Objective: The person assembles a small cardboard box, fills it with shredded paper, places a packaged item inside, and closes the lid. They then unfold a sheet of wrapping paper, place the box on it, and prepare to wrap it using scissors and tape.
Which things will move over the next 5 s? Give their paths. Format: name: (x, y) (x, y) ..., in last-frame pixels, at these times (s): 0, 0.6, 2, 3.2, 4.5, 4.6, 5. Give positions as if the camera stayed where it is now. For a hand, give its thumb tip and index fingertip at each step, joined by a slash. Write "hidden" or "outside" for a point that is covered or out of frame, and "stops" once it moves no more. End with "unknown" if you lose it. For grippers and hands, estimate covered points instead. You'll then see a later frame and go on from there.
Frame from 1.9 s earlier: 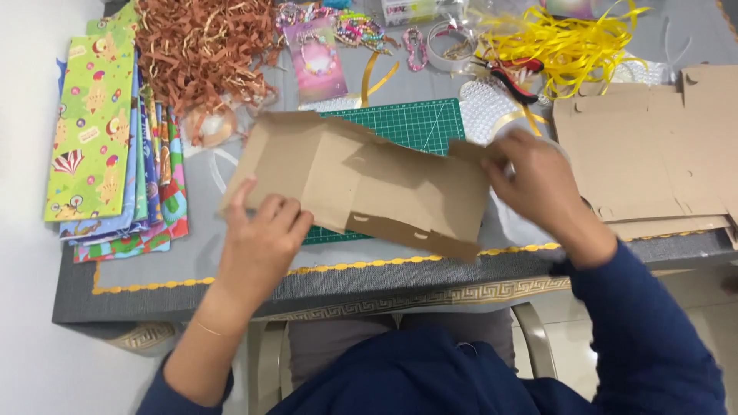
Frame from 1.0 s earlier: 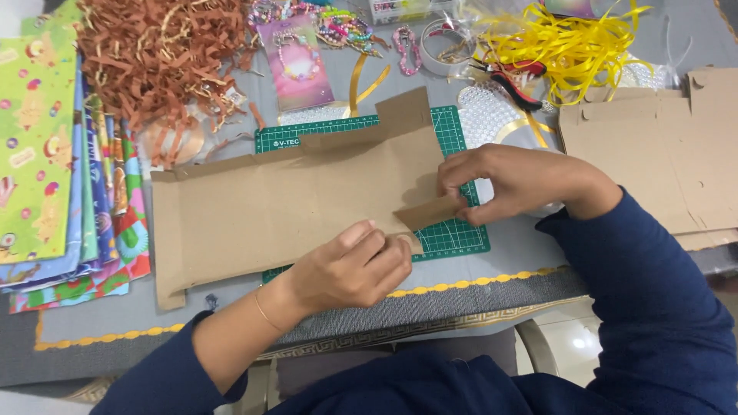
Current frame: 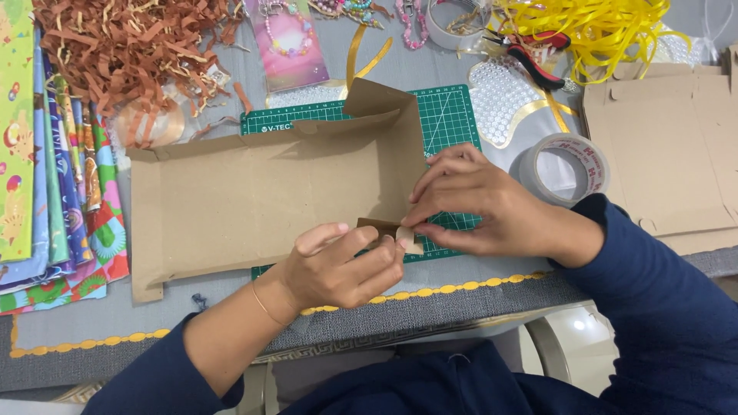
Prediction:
small brown cardboard box: (283, 194) (284, 189) (287, 188) (345, 129) (404, 121) (403, 124) (400, 135)
left hand: (397, 244)/(394, 257) (399, 239)/(383, 260) (384, 251)/(387, 245) (345, 244)/(360, 223) (315, 186)/(285, 210) (341, 211)/(324, 218) (353, 270)/(357, 240)
right hand: (417, 226)/(406, 229) (412, 234)/(405, 227) (406, 250)/(414, 239) (393, 238)/(384, 222) (430, 194)/(414, 202) (423, 203)/(409, 212) (383, 245)/(379, 246)

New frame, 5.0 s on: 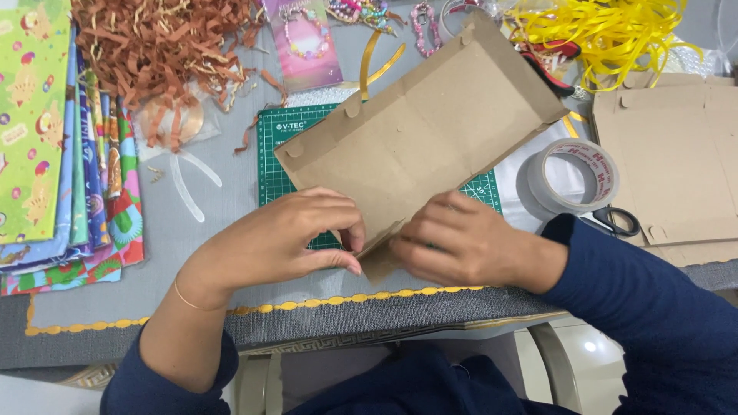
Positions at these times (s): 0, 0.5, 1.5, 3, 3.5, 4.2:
small brown cardboard box: (415, 144) (410, 145) (407, 135) (394, 156) (397, 157) (401, 158)
left hand: (365, 273)/(370, 244) (361, 272)/(355, 260) (365, 255)/(351, 255) (403, 237)/(402, 244) (404, 236)/(405, 245) (410, 238)/(405, 247)
right hand: (395, 251)/(391, 251) (385, 273)/(388, 278) (374, 262)/(368, 254) (419, 211)/(411, 211) (415, 212)/(410, 215) (414, 222)/(409, 223)

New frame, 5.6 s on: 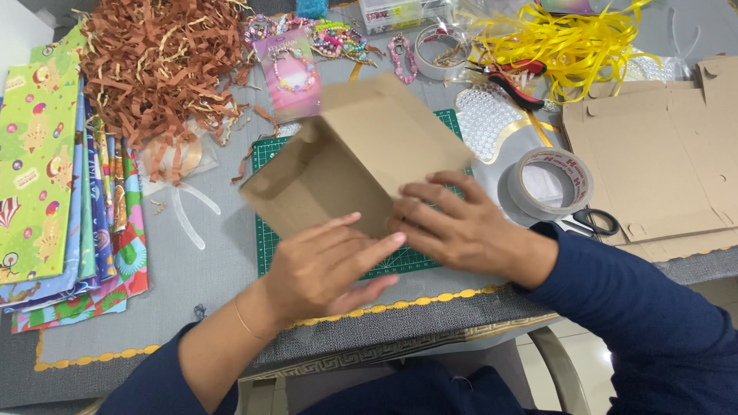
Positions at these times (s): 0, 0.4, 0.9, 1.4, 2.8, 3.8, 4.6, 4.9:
small brown cardboard box: (352, 161) (353, 167) (345, 165) (359, 161) (342, 168) (343, 167) (351, 186) (357, 206)
left hand: (396, 278)/(405, 237) (239, 165)/(294, 129) (271, 152)/(282, 155) (359, 217)/(347, 218) (357, 222)/(357, 220) (370, 227)/(368, 228) (340, 281)/(336, 227) (357, 370)/(317, 282)
right hand: (398, 216)/(394, 223) (417, 146)/(412, 154) (410, 221)/(389, 214) (403, 214)/(394, 186) (377, 240)/(378, 244) (381, 233)/(382, 237) (391, 216)/(389, 223) (402, 220)/(400, 227)

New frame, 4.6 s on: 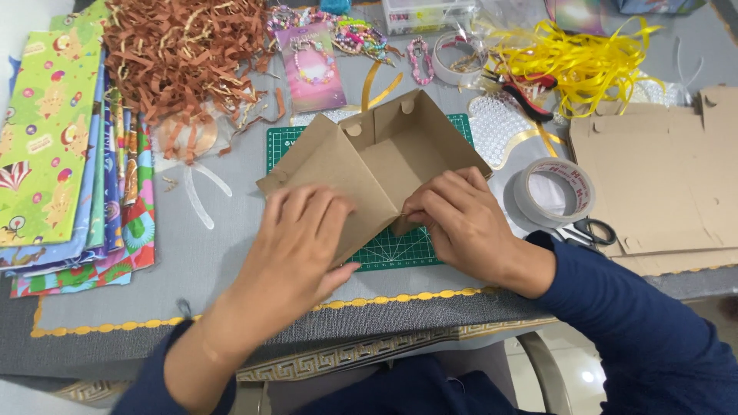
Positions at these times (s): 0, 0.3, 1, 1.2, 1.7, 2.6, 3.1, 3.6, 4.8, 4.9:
small brown cardboard box: (371, 173) (378, 188) (369, 202) (358, 203) (357, 199) (364, 195) (367, 224) (365, 210) (382, 200) (382, 200)
left hand: (352, 265)/(354, 212) (364, 351)/(332, 263) (331, 316)/(337, 306) (312, 299)/(289, 309) (296, 300)/(328, 302) (321, 298)/(337, 305) (330, 314)/(342, 299) (340, 315)/(341, 321) (405, 305)/(409, 314) (410, 301)/(410, 314)
right hand: (408, 205)/(406, 212) (420, 209)/(417, 216) (361, 295)/(347, 300) (346, 295)/(338, 305) (352, 304)/(352, 306) (347, 303)/(345, 303) (400, 338)/(381, 341) (526, 214)/(504, 204) (418, 295)/(419, 287) (425, 293)/(417, 294)

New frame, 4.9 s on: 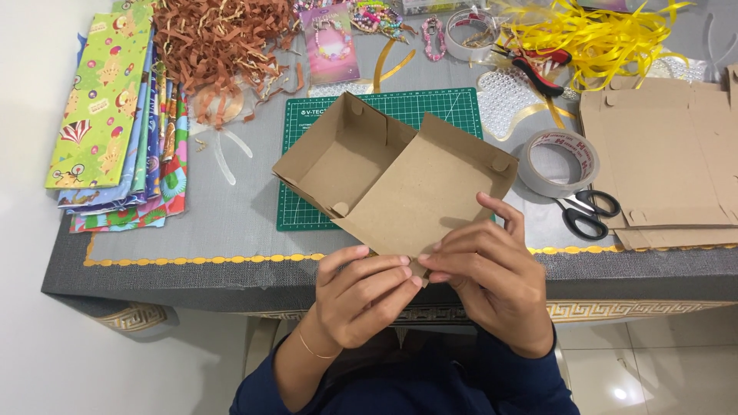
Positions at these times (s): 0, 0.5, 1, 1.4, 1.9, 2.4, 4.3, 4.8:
small brown cardboard box: (398, 179) (399, 179) (414, 147) (408, 141) (398, 150) (407, 136) stops
handful of brown shredded paper: hidden hidden hidden hidden hidden hidden (209, 3) (380, 25)
left hand: (417, 272)/(416, 284) (397, 275)/(418, 280) (349, 244)/(323, 214) (405, 234)/(401, 232) (380, 221)/(374, 193) (226, 69)/(198, 21) (282, 118)/(270, 108) (268, 56)/(290, 41)
right hand: (431, 263)/(423, 265) (406, 298)/(418, 267) (529, 164)/(534, 147) (442, 186)/(478, 127) (459, 171)/(440, 123) (312, 65)/(282, 16) outside (423, 9)/outside

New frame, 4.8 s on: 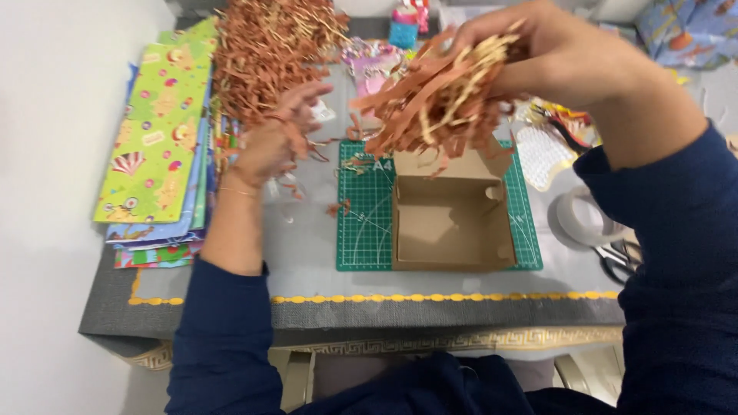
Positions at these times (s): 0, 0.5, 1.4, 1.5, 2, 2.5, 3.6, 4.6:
small brown cardboard box: (452, 207) (452, 207) (452, 207) (452, 207) (452, 207) (452, 207) (452, 207) (450, 182)
handful of brown shredded paper: (438, 98) (447, 205) (426, 229) (426, 227) (446, 228) (423, 225) (420, 224) (465, 194)
left hand: (312, 109)/(329, 93) (276, 121)/(283, 110) (360, 154)/(357, 142) (340, 134)/(343, 135) (352, 212)/(337, 182) (325, 215)/(327, 212) (407, 232)/(386, 235) (403, 162)/(404, 123)
right hand: (481, 88)/(452, 77) (483, 207)/(447, 192) (459, 254)/(424, 243) (464, 248)/(442, 246) (465, 220)/(451, 223) (432, 227)/(421, 207) (427, 216)/(423, 212) (498, 128)/(489, 129)

